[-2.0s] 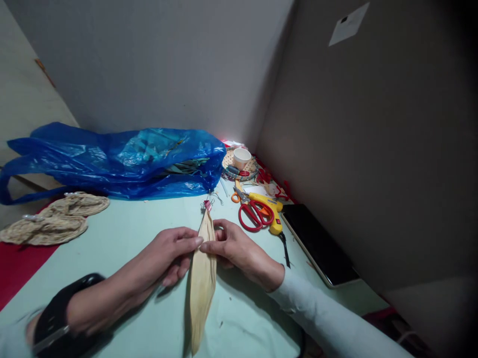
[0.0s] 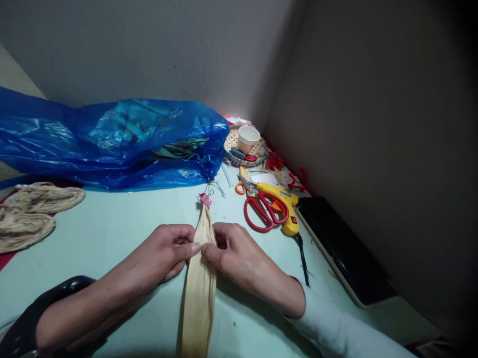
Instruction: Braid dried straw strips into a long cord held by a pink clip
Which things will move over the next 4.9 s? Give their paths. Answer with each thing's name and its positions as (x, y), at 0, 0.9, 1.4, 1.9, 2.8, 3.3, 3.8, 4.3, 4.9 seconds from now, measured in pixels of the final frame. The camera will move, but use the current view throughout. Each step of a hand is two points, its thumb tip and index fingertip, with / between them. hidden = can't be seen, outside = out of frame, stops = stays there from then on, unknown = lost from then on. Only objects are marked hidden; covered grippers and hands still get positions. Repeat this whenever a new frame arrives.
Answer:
dried straw strips in a pink clip: (201, 276) (200, 280) (208, 280) (225, 259) (211, 267) (211, 269) (208, 271) (208, 274) (205, 276)
left hand: (211, 249)/(198, 254) (203, 250)/(198, 254) (202, 243)/(194, 238) (184, 225)/(185, 235) (215, 233)/(207, 235) (213, 240)/(210, 239) (215, 238)/(209, 237) (215, 240)/(210, 240) (211, 240)/(206, 243)
right hand: (208, 249)/(213, 255) (204, 250)/(205, 254) (215, 250)/(221, 255) (219, 244)/(229, 253) (214, 239)/(218, 241) (215, 240)/(220, 243) (214, 237)/(218, 239) (212, 237)/(219, 242) (209, 239)/(219, 241)

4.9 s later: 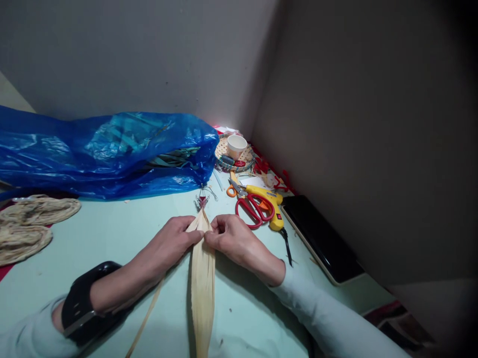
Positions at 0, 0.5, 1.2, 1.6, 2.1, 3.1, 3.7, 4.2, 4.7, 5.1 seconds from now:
dried straw strips in a pink clip: (202, 271) (196, 273) (200, 274) (207, 266) (202, 245) (196, 228) (189, 248) (186, 248) (186, 243) (180, 242)
left hand: (206, 238)/(202, 241) (207, 241)/(208, 237) (207, 238)/(204, 239) (202, 241)/(201, 239) (202, 235)/(196, 234) (192, 236)/(193, 234) (206, 229)/(200, 223) (206, 221)/(200, 224) (201, 230)/(202, 224) (196, 229)/(194, 226)
right hand: (205, 238)/(214, 240) (205, 238)/(213, 240) (206, 236)/(215, 240) (211, 238)/(218, 237) (222, 223)/(227, 232) (252, 198)/(253, 211) (192, 295)/(207, 310) (177, 317)/(187, 310) (200, 232)/(192, 222) (216, 222)/(212, 224)

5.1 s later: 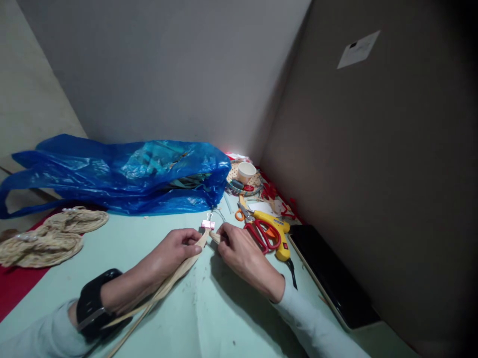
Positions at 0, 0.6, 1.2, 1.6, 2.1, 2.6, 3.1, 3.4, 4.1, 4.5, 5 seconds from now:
dried straw strips in a pink clip: (190, 262) (206, 267) (211, 273) (210, 273) (205, 264) (222, 268) (215, 270) (217, 282) (204, 257) (198, 264) (212, 247)
left hand: (207, 250)/(204, 247) (207, 247)/(198, 254) (208, 264)/(216, 268) (209, 238)/(206, 244) (220, 244)/(210, 244) (209, 239)/(201, 244) (215, 233)/(201, 242) (214, 232)/(210, 238) (213, 242)/(207, 248) (210, 239)/(199, 252) (205, 260)/(212, 266)
right hand: (225, 245)/(220, 246) (210, 234)/(218, 249) (212, 239)/(212, 254) (211, 240)/(206, 252) (215, 241)/(211, 250) (215, 241)/(215, 248) (220, 239)/(215, 249) (214, 244)/(209, 253) (212, 235)/(212, 243) (212, 236)/(217, 250) (217, 243)/(212, 255)

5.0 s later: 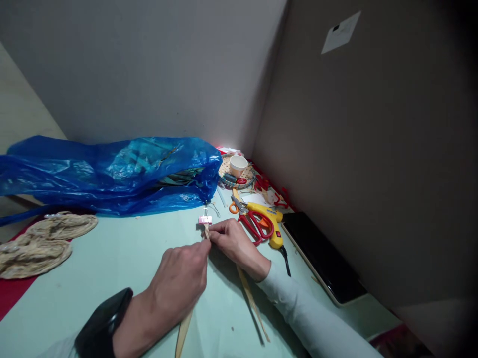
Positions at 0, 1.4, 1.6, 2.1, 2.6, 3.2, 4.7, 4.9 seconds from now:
dried straw strips in a pink clip: (207, 242) (214, 260) (214, 263) (214, 278) (199, 249) (191, 259) (212, 266) (216, 278)
left hand: (200, 255)/(208, 260) (210, 238)/(204, 235) (206, 238)/(201, 237) (206, 238)/(200, 242) (207, 238)/(199, 243) (205, 241)/(194, 256) (213, 237)/(203, 248) (211, 239)/(204, 253)
right hand: (211, 237)/(207, 249) (210, 238)/(206, 251) (211, 239)/(207, 246) (213, 246)/(208, 253) (200, 261)/(200, 263) (208, 234)/(210, 247) (210, 240)/(212, 254) (212, 246)/(209, 256)

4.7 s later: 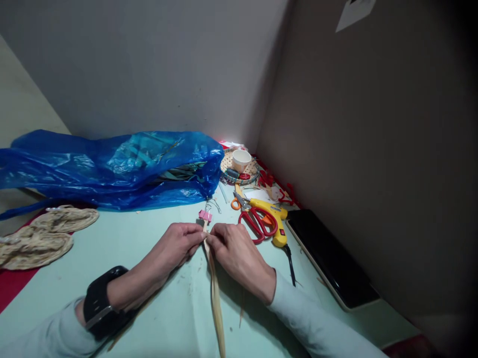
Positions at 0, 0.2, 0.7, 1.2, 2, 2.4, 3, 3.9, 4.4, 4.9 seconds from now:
dried straw strips in a pink clip: (211, 264) (215, 276) (197, 260) (196, 262) (195, 264) (194, 263) (193, 264) (193, 263) (192, 261) (190, 256)
left hand: (213, 234)/(203, 245) (211, 235)/(203, 250) (208, 234)/(200, 246) (207, 238)/(203, 249) (209, 234)/(203, 249) (208, 232)/(202, 250) (203, 237)/(195, 249) (211, 235)/(201, 248) (208, 239)/(202, 246) (204, 241)/(200, 241)
right hand: (210, 237)/(212, 251) (211, 242)/(209, 253) (204, 239)/(201, 247) (207, 235)/(201, 238) (209, 238)/(205, 241) (207, 233)/(205, 234) (207, 239)/(203, 242) (203, 236)/(199, 246) (206, 234)/(203, 247) (204, 234)/(197, 246)

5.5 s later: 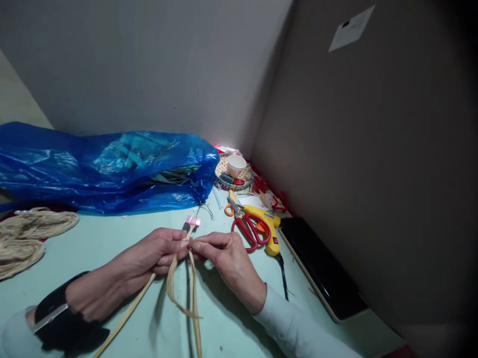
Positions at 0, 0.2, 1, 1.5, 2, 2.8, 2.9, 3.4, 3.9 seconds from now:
dried straw strips in a pink clip: (178, 268) (176, 267) (178, 277) (171, 278) (172, 280) (171, 278) (171, 278) (168, 276) (167, 278)
left hand: (203, 251)/(189, 250) (203, 251)/(188, 251) (195, 249)/(190, 246) (193, 249)/(186, 244) (191, 255)/(188, 244) (197, 250)/(190, 248) (197, 250)/(190, 247) (193, 249)/(186, 245) (192, 247)/(181, 243)
right hand: (193, 245)/(185, 255) (192, 244)/(182, 250) (197, 239)/(194, 248) (198, 242)/(190, 247) (196, 240)/(191, 245) (199, 237)/(194, 247) (199, 238)/(194, 248) (196, 239)/(186, 246) (195, 239)/(186, 243)

